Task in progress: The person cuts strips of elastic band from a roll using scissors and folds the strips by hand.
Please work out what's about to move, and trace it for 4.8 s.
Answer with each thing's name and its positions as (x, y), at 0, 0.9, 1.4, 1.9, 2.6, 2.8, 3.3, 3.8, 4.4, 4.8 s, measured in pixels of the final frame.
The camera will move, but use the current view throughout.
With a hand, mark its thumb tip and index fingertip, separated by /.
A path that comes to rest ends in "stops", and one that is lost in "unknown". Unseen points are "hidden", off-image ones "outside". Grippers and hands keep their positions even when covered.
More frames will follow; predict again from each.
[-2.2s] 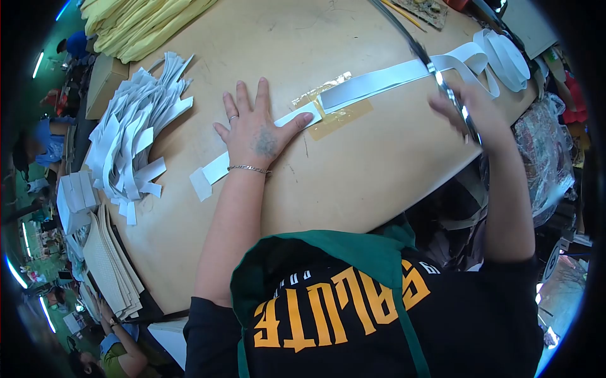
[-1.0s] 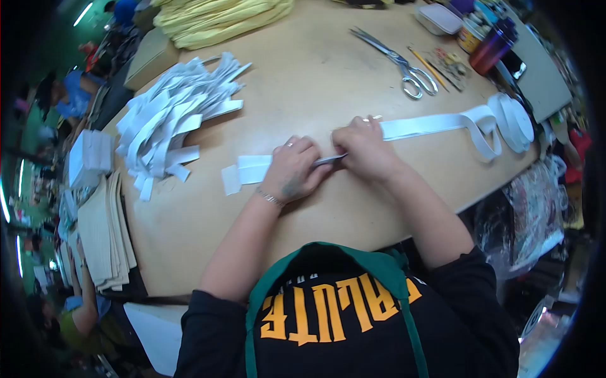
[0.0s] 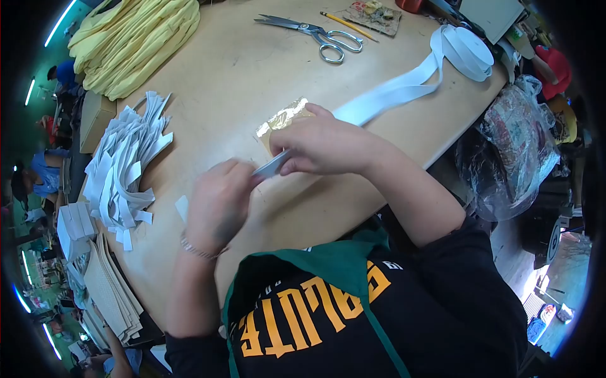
long white elastic band with roll: (365, 107) (298, 159) (259, 176) (249, 219) (285, 139) (298, 166) (294, 182) (296, 165) (319, 145) (275, 175)
left hand: (257, 179)/(248, 180) (164, 262)/(165, 265) (156, 275)/(153, 276) (140, 282)/(136, 282) (120, 300)/(117, 297) (113, 317)/(113, 315) (134, 242)/(131, 244) (157, 244)/(157, 249) (213, 245)/(210, 253) (198, 258)/(193, 258)
right hand: (287, 171)/(289, 157) (446, 70)/(440, 64) (399, 55)/(379, 43) (274, 227)/(282, 215) (210, 267)/(157, 201) (174, 295)/(175, 287) (409, 172)/(400, 164) (461, 113)/(451, 100) (442, 38)/(432, 35) (219, 258)/(200, 230)

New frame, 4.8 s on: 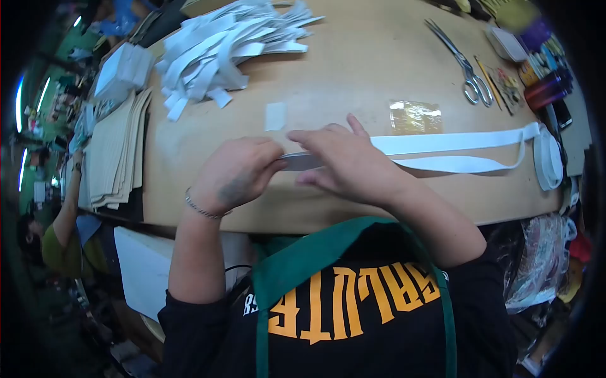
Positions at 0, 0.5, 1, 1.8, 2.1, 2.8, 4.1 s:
long white elastic band with roll: (412, 145) (409, 150) (403, 150) (402, 148) (407, 148) (408, 120) (381, 106)
left hand: (280, 165)/(273, 162) (284, 148)/(286, 145) (289, 144)/(291, 148) (295, 142)/(300, 143) (286, 133)/(290, 143) (288, 112)/(295, 120) (291, 126)/(287, 129)
right hand: (308, 178)/(304, 140) (312, 157)/(314, 158) (309, 152)/(310, 149) (307, 142)/(306, 142) (301, 149)/(309, 144) (494, 128)/(492, 122) (300, 129)/(299, 118)

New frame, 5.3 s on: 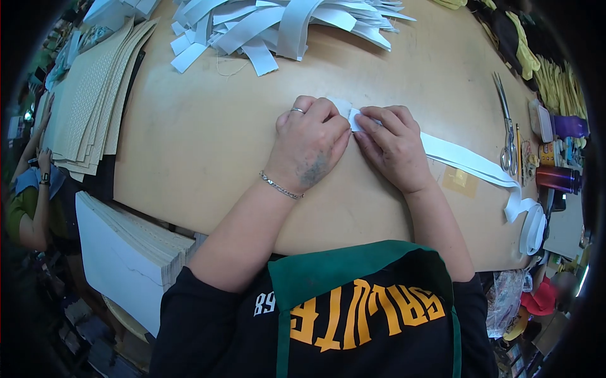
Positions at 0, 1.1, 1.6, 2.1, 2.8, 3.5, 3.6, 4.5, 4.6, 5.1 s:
long white elastic band with roll: (450, 155) (449, 155) (449, 155) (449, 154) (451, 153) (482, 170) (486, 171) (482, 172) stops
left hand: (341, 133)/(341, 130) (336, 132)/(346, 119) (337, 128)/(345, 118) (338, 128)/(344, 118) (336, 122)/(343, 115) (365, 139)/(377, 133) (365, 137)/(376, 132) (368, 141)/(394, 131) (367, 141)/(394, 131) (375, 143)/(401, 132)
right hand: (364, 135)/(361, 120) (364, 138)/(360, 116) (362, 137)/(358, 117) (361, 137)/(358, 118) (360, 140)/(366, 132) (440, 171)/(442, 162) (450, 173)/(448, 166) (454, 176)/(450, 164) (446, 175)/(443, 164) (444, 174)/(441, 163)

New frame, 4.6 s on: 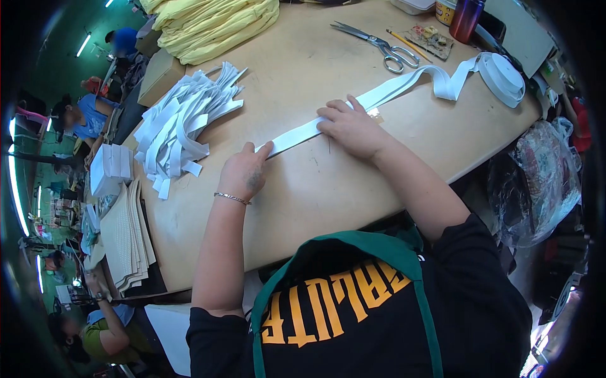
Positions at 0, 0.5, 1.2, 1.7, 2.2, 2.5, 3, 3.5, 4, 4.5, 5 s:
large silver scissors: (379, 43) (379, 43) (379, 43) (378, 43) (404, 151) (373, 184) (355, 166) (350, 160) stops
long white elastic band with roll: (377, 96) (377, 98) (360, 119) (387, 109) stops
left hand: (254, 166)/(269, 146) (257, 164)/(273, 143) (316, 115)/(307, 98) (314, 115)/(307, 99) unknown
right hand: (330, 133)/(323, 129) (331, 134)/(324, 130) (353, 89)/(349, 76) (393, 60)/(401, 59) (414, 173)/(414, 195) (388, 212)/(401, 240) (357, 192)/(383, 221) (354, 183)/(381, 214) (359, 187)/(383, 213) (359, 189)/(383, 214) (358, 192)/(382, 215)

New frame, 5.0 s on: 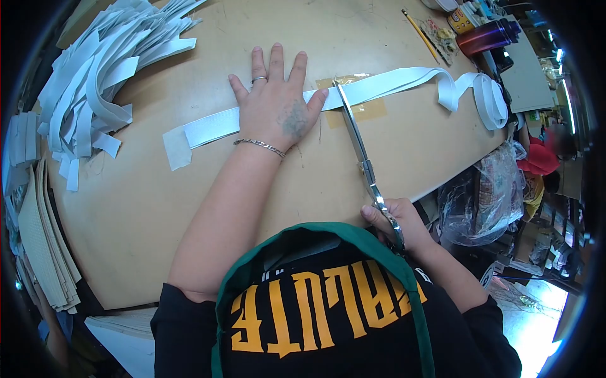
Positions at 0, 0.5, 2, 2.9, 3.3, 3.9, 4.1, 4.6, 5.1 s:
large silver scissors: (366, 170) (369, 163) (373, 14) stops
long white elastic band with roll: (360, 91) (360, 91) (360, 91) (360, 91) (360, 91) (405, 72) (407, 76) (375, 104) (299, 107)
short white elastic strip: hidden hidden (269, 113) (262, 115) (251, 132) (89, 65) (89, 65) hidden hidden
right hand: (359, 206)/(379, 232) (374, 192)/(382, 226) (395, 36)/(402, 31) (333, 116)/(331, 91) (327, 122)/(334, 113) (358, 101)/(354, 85) (357, 99)/(359, 85) (310, 171)/(319, 127) (428, 121)/(428, 105)

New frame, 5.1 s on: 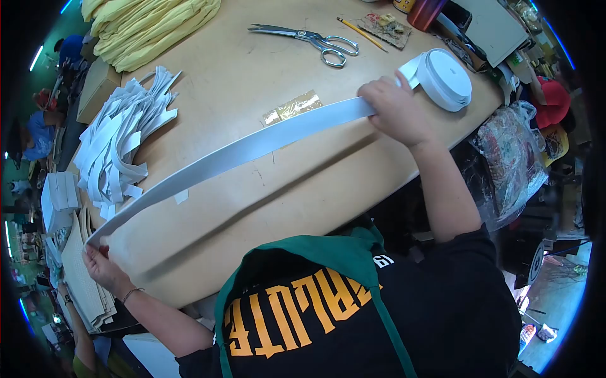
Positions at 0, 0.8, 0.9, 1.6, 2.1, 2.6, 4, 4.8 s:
long white elastic band with roll: (275, 138) (284, 125) (283, 128) (243, 194) (324, 118) (279, 130) (284, 125) (263, 120)
left hand: (87, 245)/(95, 240) (141, 214)/(153, 217) (142, 215)/(155, 218) (120, 236)/(131, 236) (209, 180)/(215, 192) (199, 181)/(213, 181) (205, 183)/(212, 180) (169, 178)/(178, 180)
right hand: (374, 111)/(364, 96) (447, 69)/(442, 60) (448, 73)/(441, 61) (301, 196)/(304, 179) (441, 70)/(438, 55) (223, 184)/(212, 172) (224, 185)/(208, 173) (320, 106)/(303, 85)

